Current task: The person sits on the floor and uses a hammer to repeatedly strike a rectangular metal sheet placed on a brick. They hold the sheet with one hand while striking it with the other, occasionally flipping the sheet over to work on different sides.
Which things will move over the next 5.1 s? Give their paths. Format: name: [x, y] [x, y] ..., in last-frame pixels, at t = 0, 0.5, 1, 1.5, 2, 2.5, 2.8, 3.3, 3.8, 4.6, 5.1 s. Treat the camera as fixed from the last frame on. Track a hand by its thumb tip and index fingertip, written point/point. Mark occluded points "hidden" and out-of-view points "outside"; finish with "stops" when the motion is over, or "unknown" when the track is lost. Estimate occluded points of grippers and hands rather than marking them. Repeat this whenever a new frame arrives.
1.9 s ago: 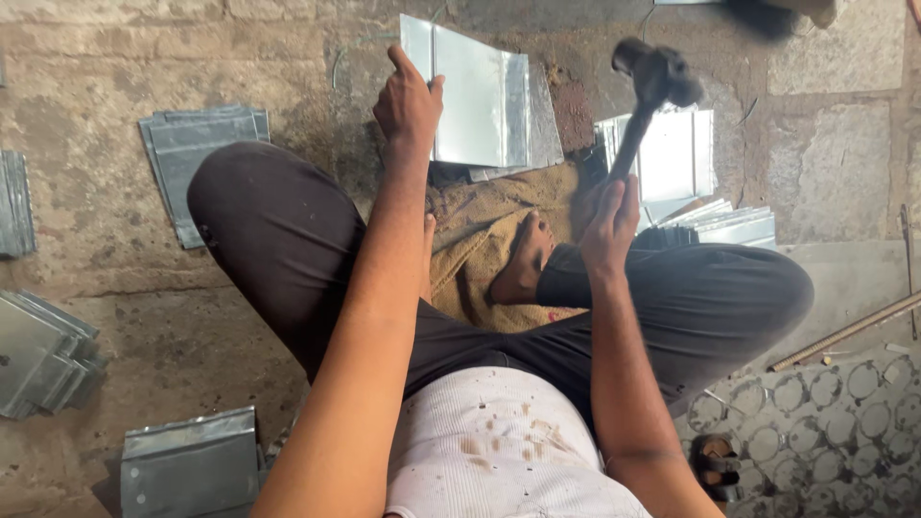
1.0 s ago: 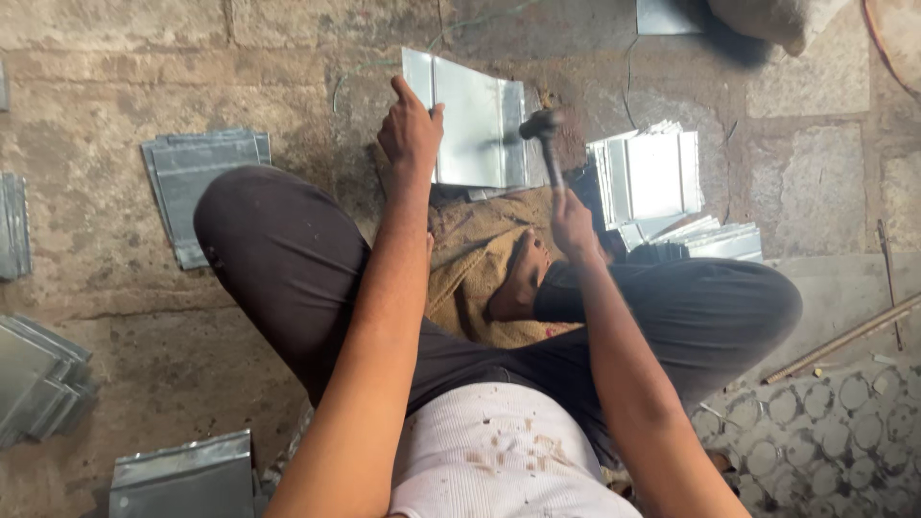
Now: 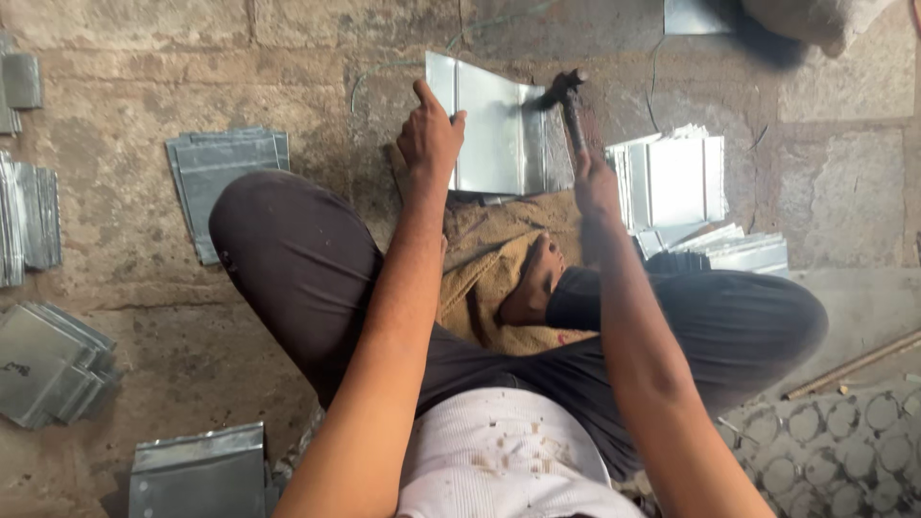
metal hammer: [574, 124] [593, 129] [560, 134] [581, 200] [572, 198] [566, 187] [571, 191] [584, 166] [562, 171] [568, 174] [577, 172]
rectangular metal sheet with creased edges: [488, 129] [495, 126] [482, 114] [470, 126] [504, 144] [502, 130] [502, 130] [509, 134] [497, 133] [477, 128] [486, 146]
left hand: [461, 116]/[422, 89] [465, 116]/[425, 92] [450, 105]/[406, 79] [438, 125]/[401, 130] [526, 228]/[509, 212] [605, 324]/[597, 295] [623, 351]/[622, 314] [508, 108]/[478, 63] [454, 132]/[440, 132] [472, 143]/[435, 133] [459, 142]/[417, 116]
right hand: [587, 150]/[587, 163] [586, 185]/[583, 197] [569, 176]/[569, 191] [568, 207]/[572, 230] [547, 218]/[564, 212] [537, 206]/[550, 201] [552, 208]/[555, 207] [555, 203]/[562, 207] [566, 200]/[550, 217] [566, 199]/[557, 202] [569, 196]/[583, 176]

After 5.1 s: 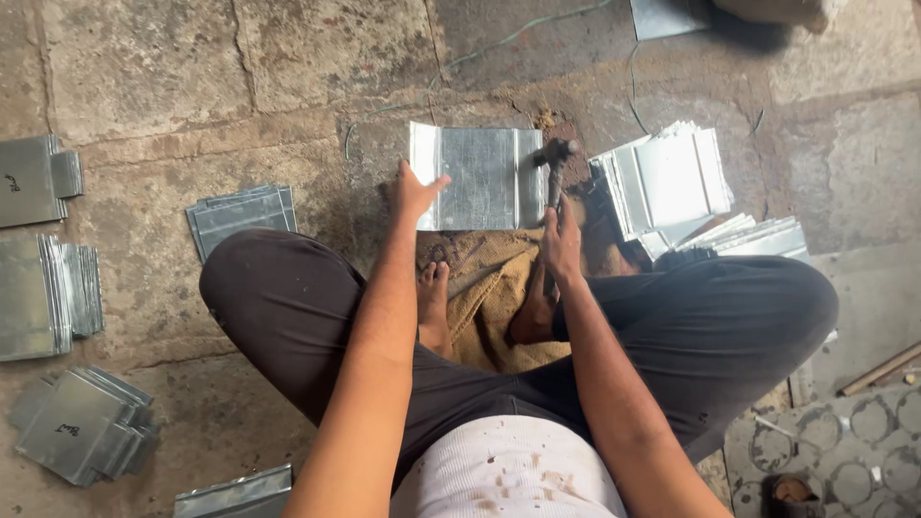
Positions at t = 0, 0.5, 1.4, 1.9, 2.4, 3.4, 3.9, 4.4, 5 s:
metal hammer: [555, 187] [598, 143] [547, 176] [562, 171] [562, 183] [542, 226] [518, 226] [841, 266] [588, 138]
rectangular metal sheet with creased edges: [478, 177] [477, 174] [469, 165] [471, 161] [473, 164] [479, 156] [480, 150] [485, 151] [473, 153]
left hand: [444, 175]/[404, 157] [428, 171]/[403, 158] [419, 165]/[397, 157] [418, 164]/[398, 155] [423, 167]/[400, 159] [438, 165]/[405, 150] [435, 163]/[403, 150] [433, 163]/[405, 148] [424, 164]/[397, 148]
right hand: [550, 210]/[563, 191] [574, 188]/[596, 154] [557, 201]/[563, 167] [565, 210]/[576, 173] [557, 228]/[572, 193] [538, 254]/[547, 258] [523, 261]/[525, 276] [743, 290]/[696, 255] [607, 235]/[590, 255]

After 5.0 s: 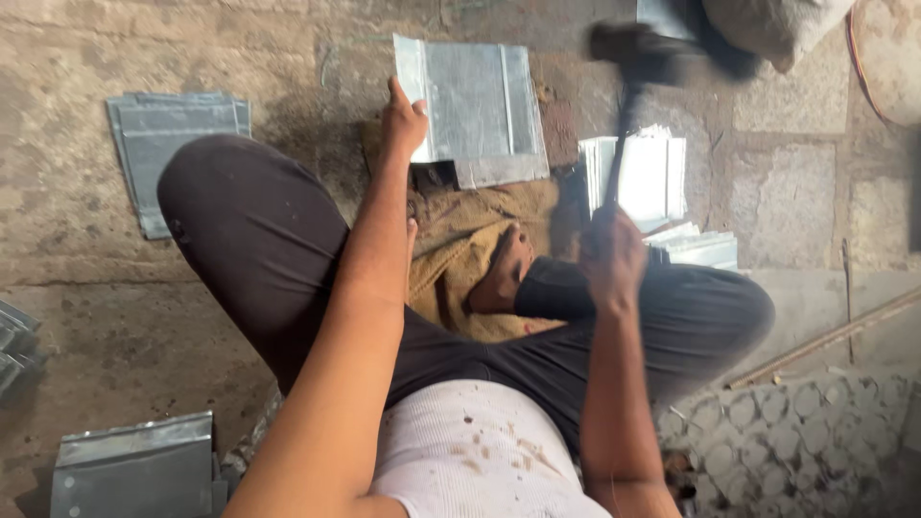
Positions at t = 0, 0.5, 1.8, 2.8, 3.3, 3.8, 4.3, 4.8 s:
metal hammer: [627, 112] [549, 170] [602, 177] [561, 162] [860, 289] [672, 75] [561, 147] [875, 259]
rectangular metal sheet with creased edges: [466, 99] [481, 95] [475, 123] [481, 102] [484, 108] [477, 110] [483, 101] [482, 115]
left hand: [420, 100]/[392, 75] [427, 101]/[397, 76] [444, 124]/[410, 100] [440, 106]/[408, 81] [440, 107]/[409, 83] [434, 106]/[400, 80] [438, 108]/[406, 84] [439, 117]/[406, 93]
right hand: [624, 216]/[599, 231] [561, 218]/[546, 237] [584, 220]/[572, 235] [556, 211]/[552, 222] [746, 271]/[700, 232] [651, 193]/[620, 198] [563, 198]/[555, 217] [810, 251]/[780, 215]

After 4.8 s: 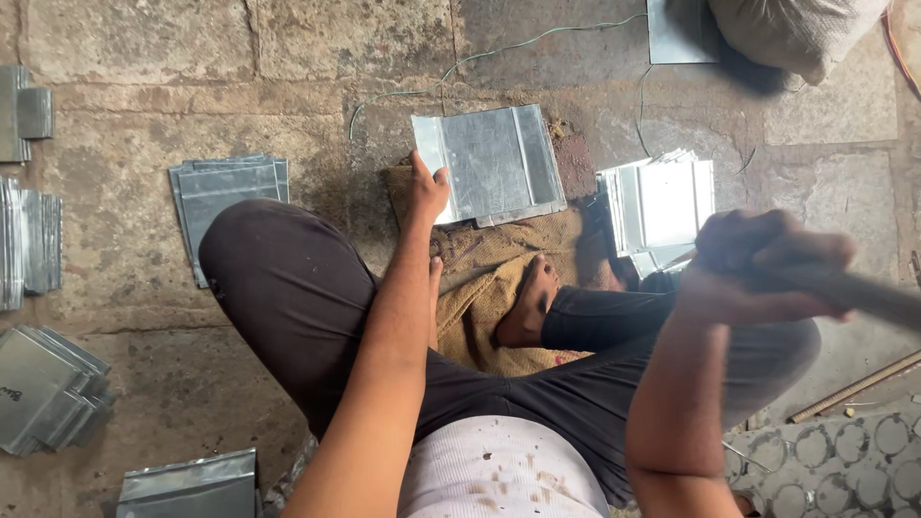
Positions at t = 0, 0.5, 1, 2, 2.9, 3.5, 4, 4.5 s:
metal hammer: [871, 296] [654, 103] [544, 194] [691, 121] [839, 241] [817, 165] [557, 159] [798, 284]
rectangular metal sheet with creased edges: [485, 164] [486, 165] [486, 165] [487, 173] [489, 186] [493, 179] [495, 179] [491, 186]
left hand: [444, 169]/[413, 150] [442, 171]/[413, 151] [444, 173]/[416, 154] [442, 174]/[414, 154] [445, 194]/[413, 175] [446, 190]/[415, 171] [446, 188]/[412, 170] [460, 197]/[414, 180]
right hand: [802, 290]/[767, 253] [652, 226]/[622, 235] [574, 240]/[559, 257] [673, 217]/[643, 213] [801, 234]/[776, 194] [746, 215]/[708, 214] [572, 212]/[564, 239] [693, 252]/[666, 228]

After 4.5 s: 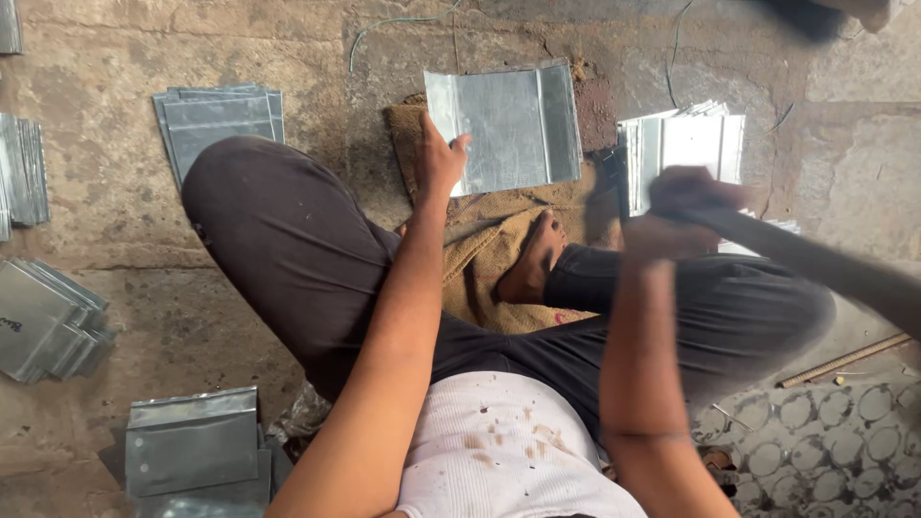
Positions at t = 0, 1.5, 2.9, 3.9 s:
metal hammer: [820, 265] [850, 213] [876, 210] [880, 353]
rectangular metal sheet with creased edges: [504, 128] [509, 135] [512, 128] [499, 87]
left hand: [469, 137]/[420, 113] [465, 141]/[428, 117] [467, 131]/[438, 110] [447, 90]/[424, 73]
right hand: [716, 221]/[690, 192] [711, 201]/[683, 170] [812, 215]/[796, 160] [835, 352]/[814, 288]

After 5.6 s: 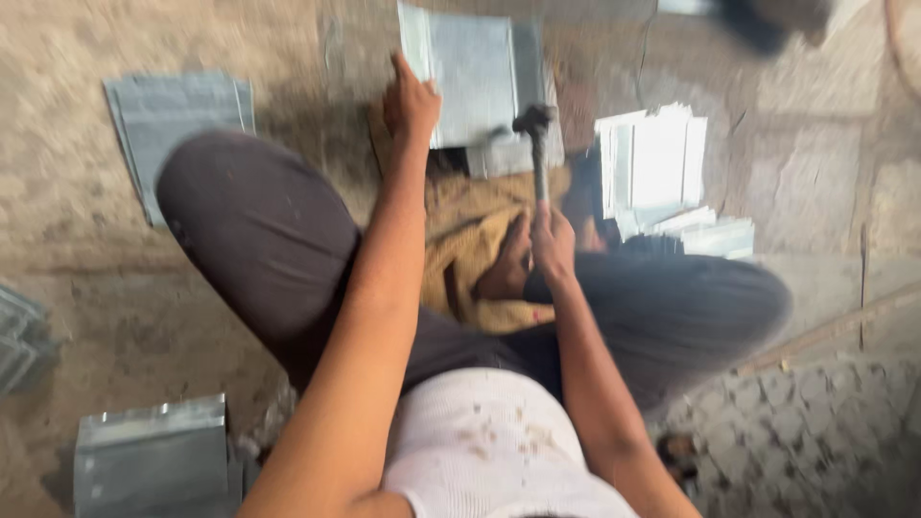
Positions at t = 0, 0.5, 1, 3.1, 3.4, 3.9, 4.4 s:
metal hammer: [540, 161] [812, 223] [808, 124] [732, 86] [674, 137] [829, 139] [658, 65]
rectangular metal sheet with creased edges: [473, 79] [480, 83] [484, 89] [486, 96] [486, 95] [481, 103] [484, 106]
left hand: [429, 84]/[406, 65] [430, 85]/[407, 67] [436, 91]/[412, 68] [440, 97]/[417, 80] [437, 95]/[415, 78] [436, 101]/[409, 80] [440, 112]/[414, 90]
right hand: [554, 205]/[544, 219] [672, 212]/[658, 185] [716, 193]/[686, 177] [693, 163]/[659, 172] [610, 190]/[597, 181] [736, 180]/[701, 152] [644, 160]/[617, 173]

